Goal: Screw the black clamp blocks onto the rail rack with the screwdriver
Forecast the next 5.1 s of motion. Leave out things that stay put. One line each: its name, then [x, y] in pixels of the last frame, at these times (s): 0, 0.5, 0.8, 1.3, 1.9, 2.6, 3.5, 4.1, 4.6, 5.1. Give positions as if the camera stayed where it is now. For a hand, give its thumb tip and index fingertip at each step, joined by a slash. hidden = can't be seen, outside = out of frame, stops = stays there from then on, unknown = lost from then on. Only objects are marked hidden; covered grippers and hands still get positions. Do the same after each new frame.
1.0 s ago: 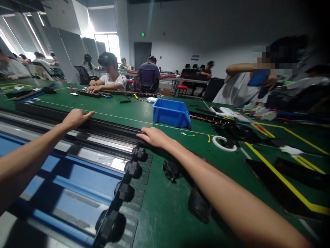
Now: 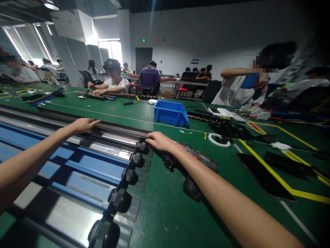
long black rail: [93, 125] [94, 124] [94, 126] [91, 125] [90, 126] [78, 131] [71, 137] [78, 138] stops
blue and silver rail rack: [70, 163] [70, 163] [70, 163] [62, 162] [57, 163] [37, 177] [24, 191] [33, 195] stops
black clamp block: [168, 161] [168, 161] [168, 161] [168, 161] [168, 161] [168, 161] [168, 161] [168, 161] [168, 161] [156, 151]
left hand: [100, 122]/[96, 125] [102, 125]/[97, 126] [102, 124]/[97, 126] [102, 124]/[97, 125] [99, 125]/[98, 125] [91, 132]/[93, 131] [88, 133]/[87, 134] [88, 134]/[84, 135] [113, 141]/[110, 143] [114, 141]/[110, 146]
right hand: [147, 140]/[148, 143] [153, 137]/[148, 131] [91, 247]/[98, 206] outside/[70, 229] outside/[72, 243] outside unknown

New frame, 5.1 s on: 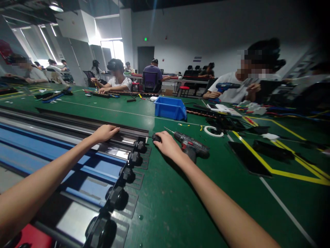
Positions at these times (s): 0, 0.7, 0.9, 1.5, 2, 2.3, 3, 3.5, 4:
left hand: [121, 129]/[118, 134] [127, 134]/[118, 138] [125, 145]/[118, 151] [123, 159]/[121, 162] [124, 157]/[118, 160] [125, 135]/[119, 143] [125, 135]/[123, 134] stops
right hand: [156, 141]/[155, 136] [143, 154]/[141, 147] [136, 162]/[135, 151] [133, 164]/[134, 152] [133, 164]/[134, 152] [155, 141]/[153, 133] [154, 148]/[151, 135] stops

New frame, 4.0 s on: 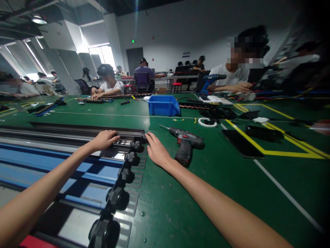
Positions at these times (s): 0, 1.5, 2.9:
left hand: [120, 137]/[119, 137] [120, 138]/[119, 136] [145, 150]/[147, 147]
right hand: [150, 146]/[145, 134] [200, 133]/[201, 133] [152, 148]/[152, 148]

